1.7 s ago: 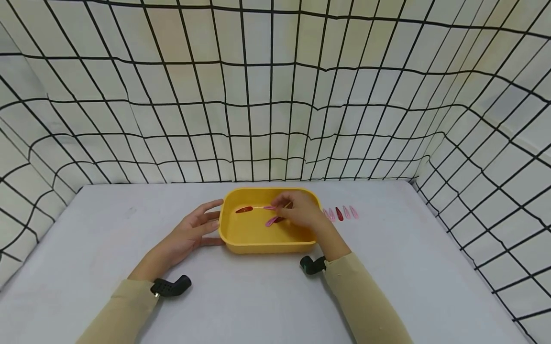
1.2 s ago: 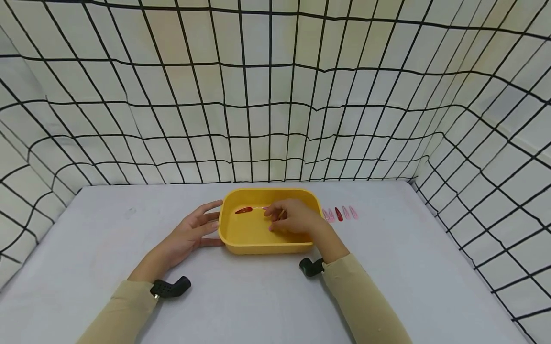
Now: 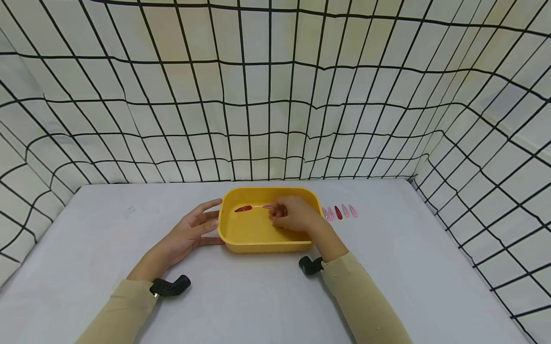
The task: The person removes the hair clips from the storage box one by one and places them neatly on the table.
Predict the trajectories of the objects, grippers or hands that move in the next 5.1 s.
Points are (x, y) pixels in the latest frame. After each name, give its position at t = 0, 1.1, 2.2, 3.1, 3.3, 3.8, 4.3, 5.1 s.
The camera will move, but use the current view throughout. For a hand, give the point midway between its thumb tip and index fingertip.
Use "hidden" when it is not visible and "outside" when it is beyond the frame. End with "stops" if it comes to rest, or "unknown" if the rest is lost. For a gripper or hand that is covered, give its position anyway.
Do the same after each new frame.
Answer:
bright pink hair clip: (271, 217) (273, 205) (304, 195) (340, 191) (344, 190) (353, 192) (358, 196) (360, 206)
right hand: (262, 219) (262, 210) (289, 190) (328, 184) (332, 183) (341, 184) (348, 189) (349, 199)

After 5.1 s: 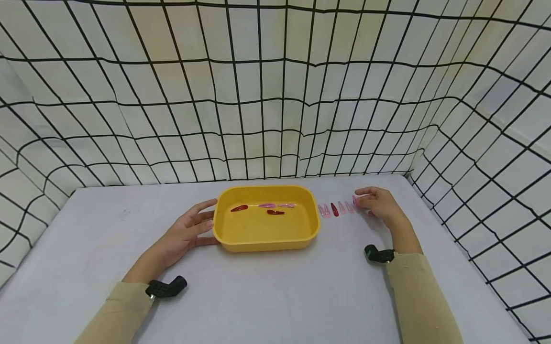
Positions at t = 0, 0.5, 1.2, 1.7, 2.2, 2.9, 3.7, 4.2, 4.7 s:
dark red hair clip: (275, 212) (275, 212) (275, 212) (275, 212) (275, 212) (275, 212) (267, 220) (268, 227) (265, 214)
right hand: (344, 196) (345, 200) (342, 192) (311, 186) (268, 184) (258, 204) (255, 218) (257, 226) (254, 214)

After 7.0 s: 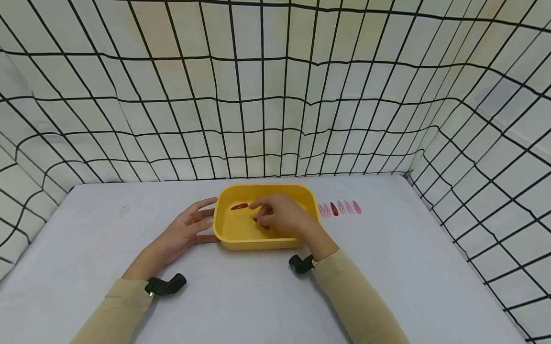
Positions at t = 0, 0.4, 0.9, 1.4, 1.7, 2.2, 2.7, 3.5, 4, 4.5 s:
dark red hair clip: (257, 221) (261, 195) (268, 191) (294, 173) (297, 176) (293, 177) (288, 179) (295, 177) (342, 179) (359, 179)
right hand: (243, 216) (251, 189) (257, 184) (283, 165) (285, 167) (277, 172) (281, 172) (284, 171) (329, 174) (346, 175)

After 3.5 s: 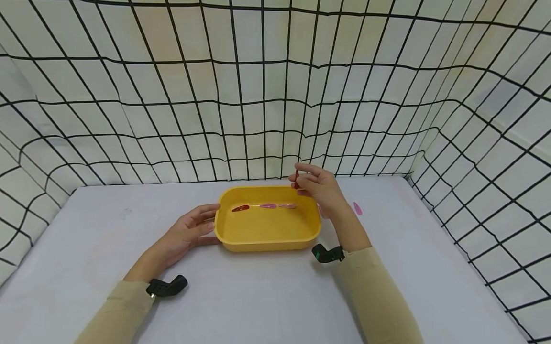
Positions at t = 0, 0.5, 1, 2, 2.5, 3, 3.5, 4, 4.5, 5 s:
dark red hair clip: (296, 179) (343, 181) (360, 181) (363, 195) (366, 199) (365, 206) stops
right hand: (285, 173) (330, 175) (347, 176) (352, 188) (354, 193) (352, 200) (352, 202) (347, 193) (323, 185) (305, 177)

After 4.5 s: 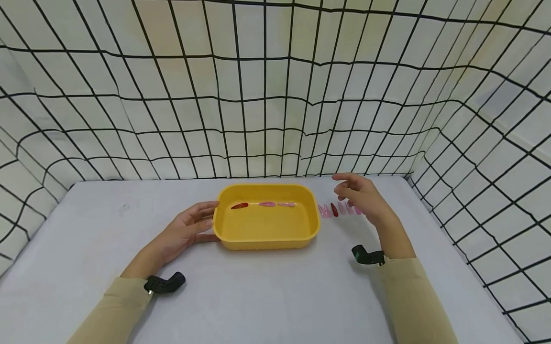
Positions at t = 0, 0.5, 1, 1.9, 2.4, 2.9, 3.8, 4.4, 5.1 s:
pale pink hair clip: (287, 204) (287, 204) (287, 204) (282, 207) (279, 210) (274, 213) (273, 200) (278, 200) (278, 192)
right hand: (323, 184) (305, 176) (277, 182) (268, 205) (267, 212) (258, 211) (260, 196) (262, 192) (265, 188)

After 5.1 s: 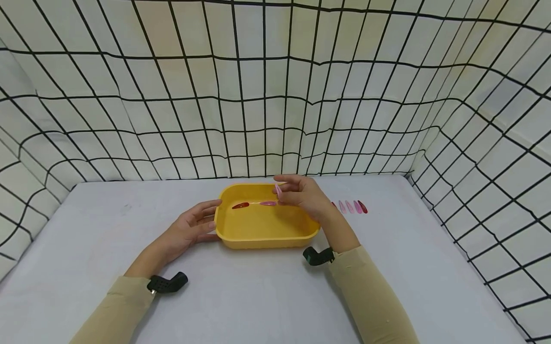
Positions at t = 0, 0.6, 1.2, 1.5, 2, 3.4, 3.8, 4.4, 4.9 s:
pale pink hair clip: (278, 191) (322, 178) (344, 182) (347, 180) (357, 182) (374, 194) (371, 203) stops
right hand: (266, 187) (308, 177) (329, 178) (332, 177) (344, 176) (360, 190) (358, 196) (359, 200) (358, 192)

